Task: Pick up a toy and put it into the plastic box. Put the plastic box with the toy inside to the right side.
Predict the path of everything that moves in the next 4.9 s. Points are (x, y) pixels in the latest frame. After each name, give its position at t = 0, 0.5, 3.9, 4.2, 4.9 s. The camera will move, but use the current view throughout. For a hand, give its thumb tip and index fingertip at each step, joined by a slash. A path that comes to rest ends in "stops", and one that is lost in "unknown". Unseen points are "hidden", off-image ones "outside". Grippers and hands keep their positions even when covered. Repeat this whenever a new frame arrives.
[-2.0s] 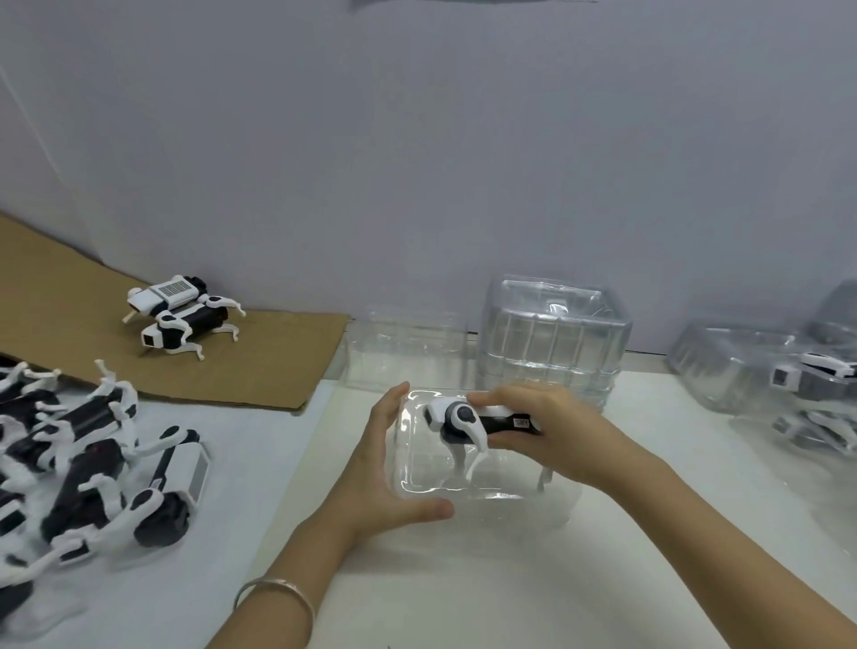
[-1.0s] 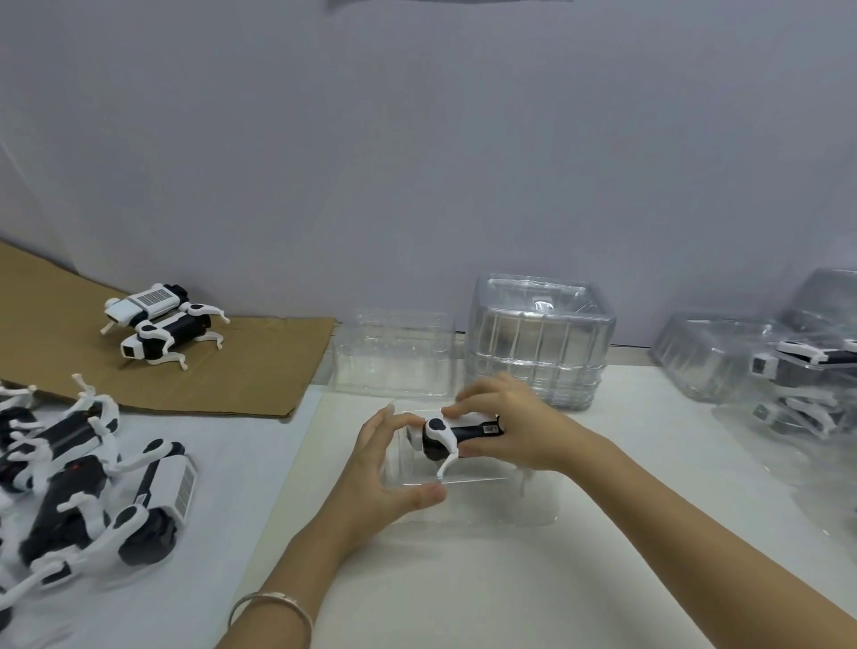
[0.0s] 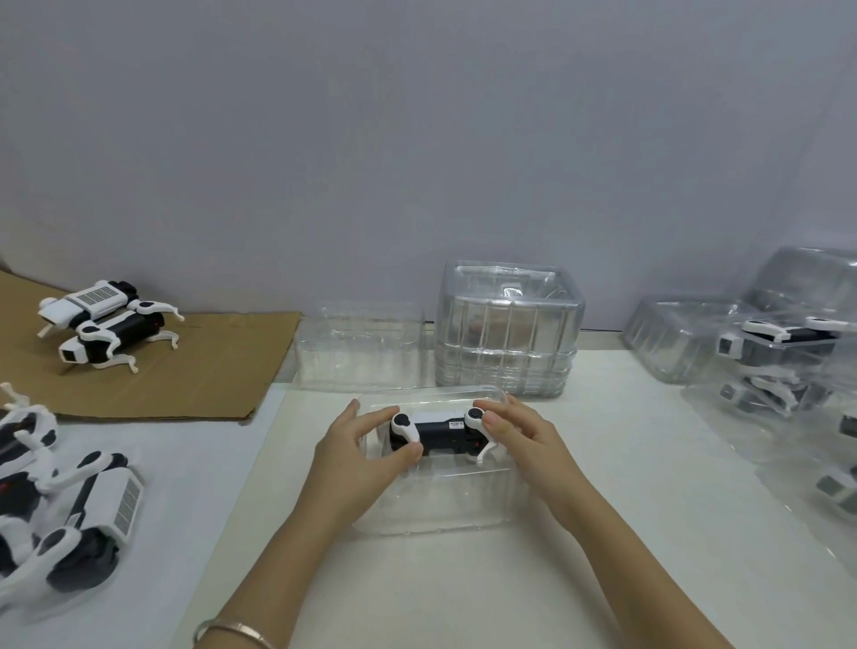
black and white toy robot dog: (439, 435) (440, 434) outside outside hidden
clear plastic box: (438, 468) (438, 465) outside outside hidden
left hand: (421, 446)/(402, 395) (415, 422)/(370, 363) unknown
right hand: (478, 412)/(465, 401) (478, 403)/(509, 364) unknown

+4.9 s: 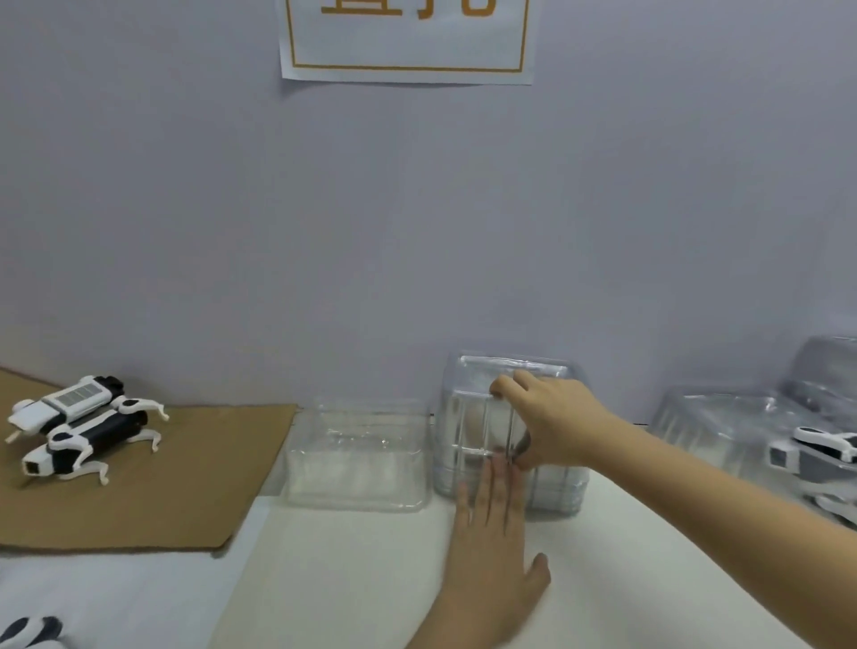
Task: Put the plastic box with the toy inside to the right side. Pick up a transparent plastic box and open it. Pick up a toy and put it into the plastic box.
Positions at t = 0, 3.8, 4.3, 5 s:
clear plastic box: (512, 415) (458, 589) (458, 589) outside
black and white toy robot dog: (67, 404) hidden (548, 464) (453, 520)

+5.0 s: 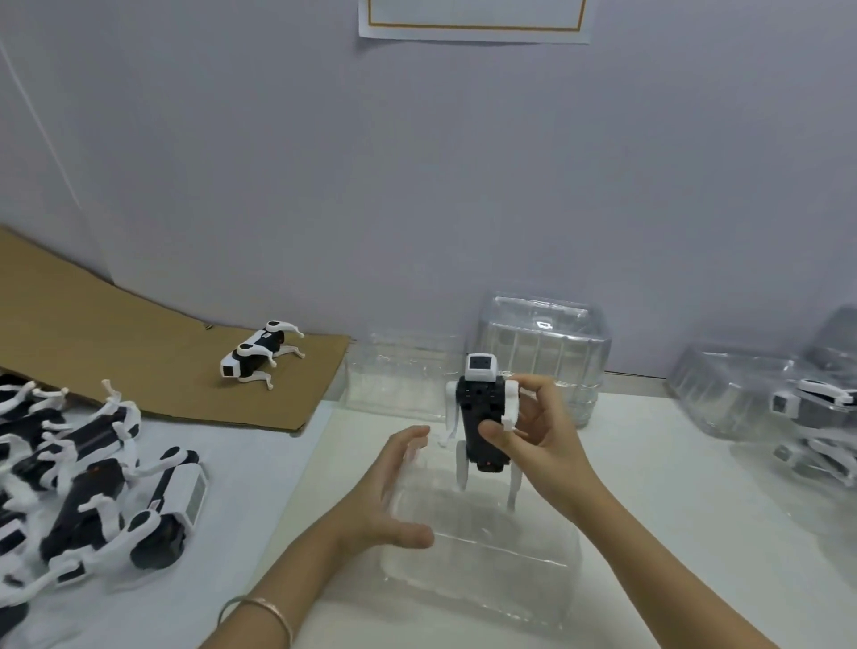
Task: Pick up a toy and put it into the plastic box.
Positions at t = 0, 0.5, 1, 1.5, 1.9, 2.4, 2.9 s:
clear plastic box: (482, 535) (470, 505) (470, 506) (473, 509) (469, 510) (469, 483) (476, 472)
black and white toy robot dog: (483, 419) (475, 448) (460, 474) (469, 475) (468, 475) (470, 457) (477, 446)
left hand: (448, 550)/(434, 430) (437, 531)/(415, 420) (440, 531)/(436, 447) (443, 452)/(403, 399) (443, 461)/(406, 407) (433, 434)/(398, 397) (446, 433)/(413, 380)
right hand: (481, 425)/(497, 388) (473, 459)/(457, 419) (454, 479)/(430, 442) (509, 467)/(522, 422) (513, 458)/(526, 426) (509, 449)/(517, 407) (511, 443)/(543, 400)

